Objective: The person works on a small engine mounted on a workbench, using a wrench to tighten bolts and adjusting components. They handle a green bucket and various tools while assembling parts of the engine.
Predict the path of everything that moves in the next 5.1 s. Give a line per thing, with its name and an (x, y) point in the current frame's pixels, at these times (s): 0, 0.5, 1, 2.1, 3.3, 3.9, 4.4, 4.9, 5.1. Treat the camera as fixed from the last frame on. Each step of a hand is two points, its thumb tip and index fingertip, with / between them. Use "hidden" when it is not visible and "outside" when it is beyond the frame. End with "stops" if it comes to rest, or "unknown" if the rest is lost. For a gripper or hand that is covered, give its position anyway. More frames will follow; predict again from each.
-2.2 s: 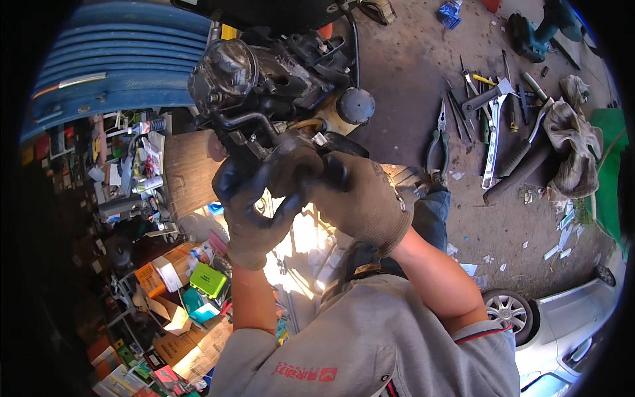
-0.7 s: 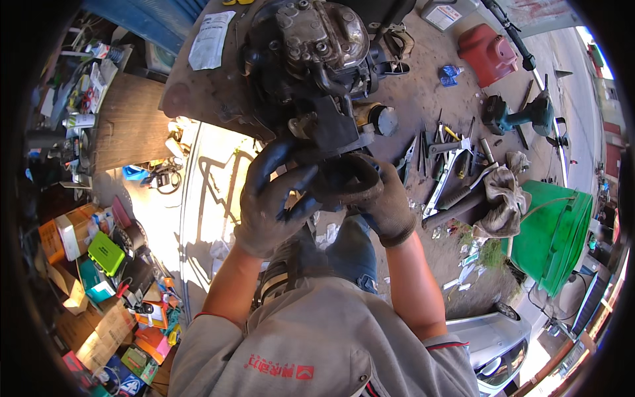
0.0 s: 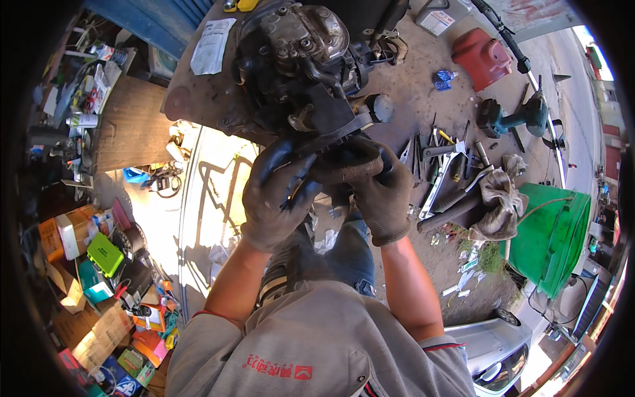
dark foam air filter ring: (347, 164) (347, 132) (328, 124) (310, 124) (286, 116) (283, 115) (286, 119) (282, 115) (289, 120)
left hand: (313, 181)/(307, 156) (321, 160)/(288, 136) (306, 146)/(300, 129) (301, 151)/(280, 111) (272, 149)/(260, 140) (281, 150)/(278, 135) (276, 149)/(284, 142) (279, 137)/(274, 137) (278, 142)/(255, 131)
right hand: (345, 158)/(347, 141) (373, 141)/(373, 108) (350, 127)/(343, 93) (333, 126)/(328, 90) (295, 139)/(315, 97) (294, 135)/(312, 94) (300, 134)/(315, 94) (301, 136)/(315, 92) (304, 139)/(318, 92)

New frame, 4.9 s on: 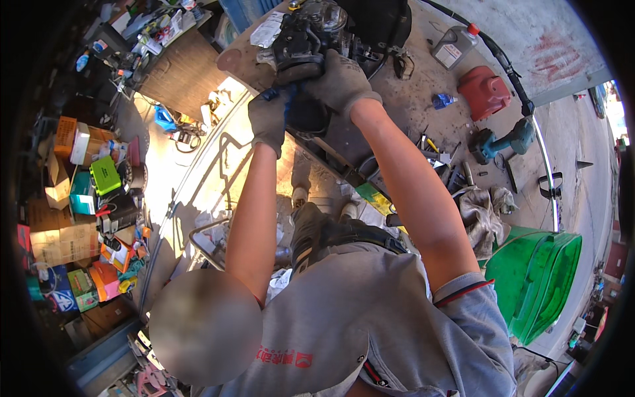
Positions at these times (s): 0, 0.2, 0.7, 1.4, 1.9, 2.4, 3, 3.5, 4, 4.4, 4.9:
dark foam air filter ring: (299, 73) (301, 74) (321, 72) (327, 71) (320, 71) (322, 72) (324, 65) (317, 63) (315, 40) (310, 46) (311, 51)
left hand: (292, 90)/(288, 92) (288, 86)/(277, 76) (303, 89)/(302, 74) (315, 92)/(313, 76) (309, 90)/(301, 76) (315, 95)/(308, 77) (308, 90)/(305, 75) (312, 85)/(306, 77) (296, 70)/(301, 60) (291, 73)/(294, 60) (295, 93)/(304, 73)
right hand: (305, 85)/(326, 65) (306, 87)/(328, 65) (328, 85)/(337, 60) (344, 73)/(342, 54) (336, 86)/(336, 54) (341, 83)/(342, 61) (338, 73)/(343, 56) (334, 77)/(334, 48) (330, 62)/(329, 35) (329, 68)/(330, 48) (334, 76)/(333, 62)

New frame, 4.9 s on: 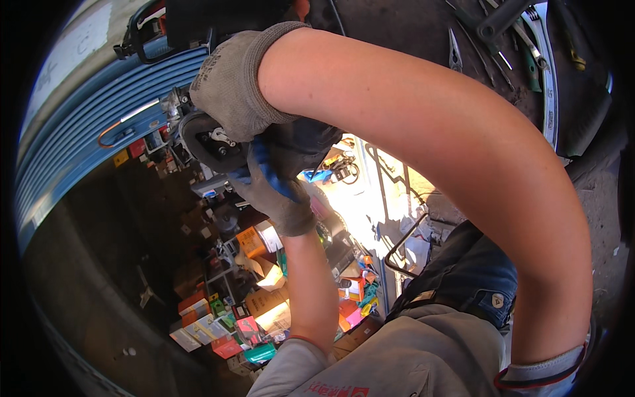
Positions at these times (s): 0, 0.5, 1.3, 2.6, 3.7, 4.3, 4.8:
small black engine: (187, 117) (187, 117) (187, 117) (201, 125) (208, 121) (214, 104) (204, 106)
dark foam air filter ring: (213, 141) (222, 135) (237, 142) hidden hidden hidden hidden
black plastic air filter cover: (303, 144) (303, 144) (303, 144) (254, 133) (242, 130) hidden hidden
left hand: (280, 151)/(259, 132) (279, 152)/(255, 136) (282, 153)/(265, 140) (269, 158)/(229, 130) (257, 134)/(227, 124) (203, 146)/(189, 133) (231, 134)/(210, 96)
right hand: (246, 125)/(240, 107) (250, 115)/(239, 98) (262, 125)/(249, 102) (264, 121)/(229, 72) (243, 113)/(200, 75) (260, 58)/outside unknown

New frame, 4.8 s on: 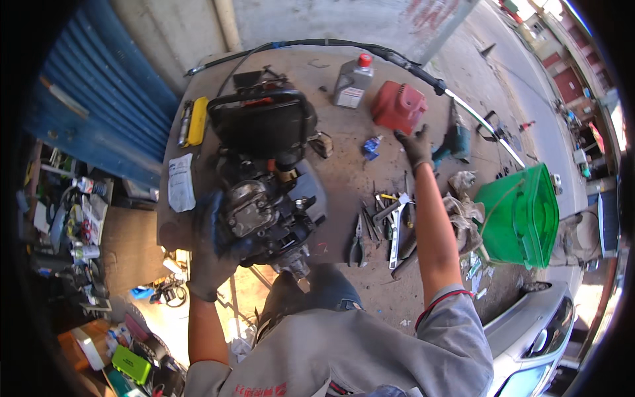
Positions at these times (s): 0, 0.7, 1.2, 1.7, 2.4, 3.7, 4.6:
left hand: (252, 243)/(219, 195) (224, 240)/(208, 213) (225, 246)/(221, 228) (256, 282)/(247, 244) (229, 275)/(232, 256) (203, 159)/(201, 157) (201, 92)/(199, 101)
right hand: (396, 132)/(423, 123) (406, 125)/(427, 119) (383, 211)/(385, 193) (275, 267)/(295, 232) (281, 253)/(310, 217) (281, 256)/(315, 219) (266, 266)/(292, 225)

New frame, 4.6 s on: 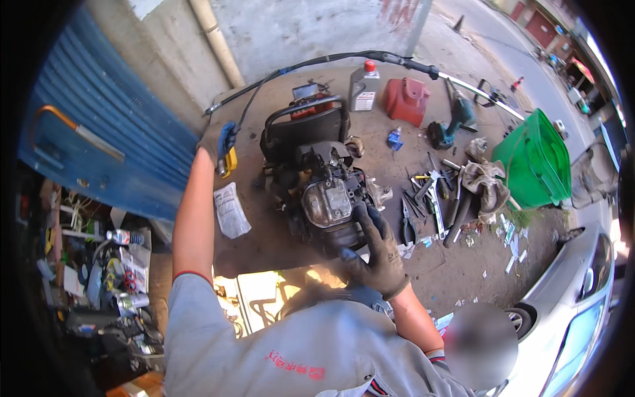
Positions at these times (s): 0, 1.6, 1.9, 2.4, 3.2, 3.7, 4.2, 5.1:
white printed packet: (231, 210) (231, 210) (231, 210) (231, 210) (231, 210) (216, 198) (217, 209) (217, 208)
left hand: (234, 122)/(234, 130) (267, 205)/(242, 189) (488, 214)/(478, 190) (475, 240)/(457, 227) (239, 234)/(226, 231) (227, 207)/(209, 201) (248, 198)/(238, 185) (185, 234)/(204, 216)
right hand: (347, 253)/(364, 207) (549, 223)/(560, 221) (552, 185)/(553, 181) (560, 185)/(557, 182) (529, 220)/(531, 214) (504, 244)/(505, 237) (490, 243)/(490, 237) (441, 239)/(434, 227)

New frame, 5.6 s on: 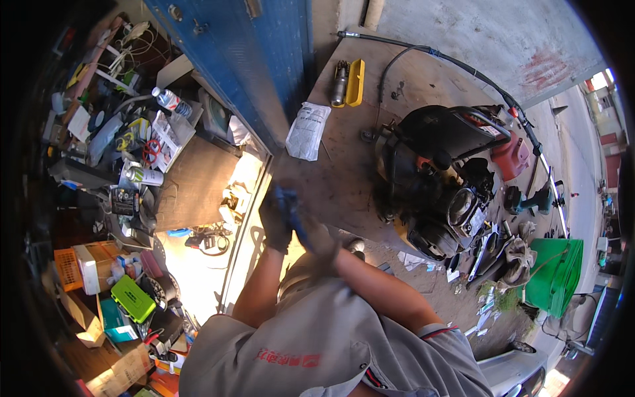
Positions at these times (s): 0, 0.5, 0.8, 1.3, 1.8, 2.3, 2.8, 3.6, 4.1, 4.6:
white printed packet: (308, 131) (308, 131) (308, 131) (308, 131) (301, 129) (162, 139) (157, 135) (157, 135) (157, 135) hidden
thin metal rod: (326, 150) (326, 150) (326, 150) (326, 150) (326, 150) (326, 150) (326, 150) (315, 141) (435, 280) (509, 265)
grey and blue work glove: hidden hidden (241, 259) (197, 272) (232, 319) (234, 321) (236, 323) (220, 271) (308, 250) (460, 292)
left hand: (274, 197)/(284, 185) (215, 247)/(202, 239) (191, 254)/(212, 255) (160, 269)/(172, 275) (203, 323)/(206, 327) (236, 352)/(231, 351) (205, 322)/(204, 325) (187, 263)/(194, 276) (291, 225)/(280, 241) (469, 272)/(457, 276)
right hand: (287, 227)/(284, 204) (235, 271)/(225, 255) (215, 260)/(209, 252) (277, 197)/(279, 194) (305, 123)/(307, 129) (159, 138)/(166, 137) (218, 188)/(219, 185) (310, 144)/(317, 136) (445, 291)/(448, 291) (507, 275)/(507, 275)

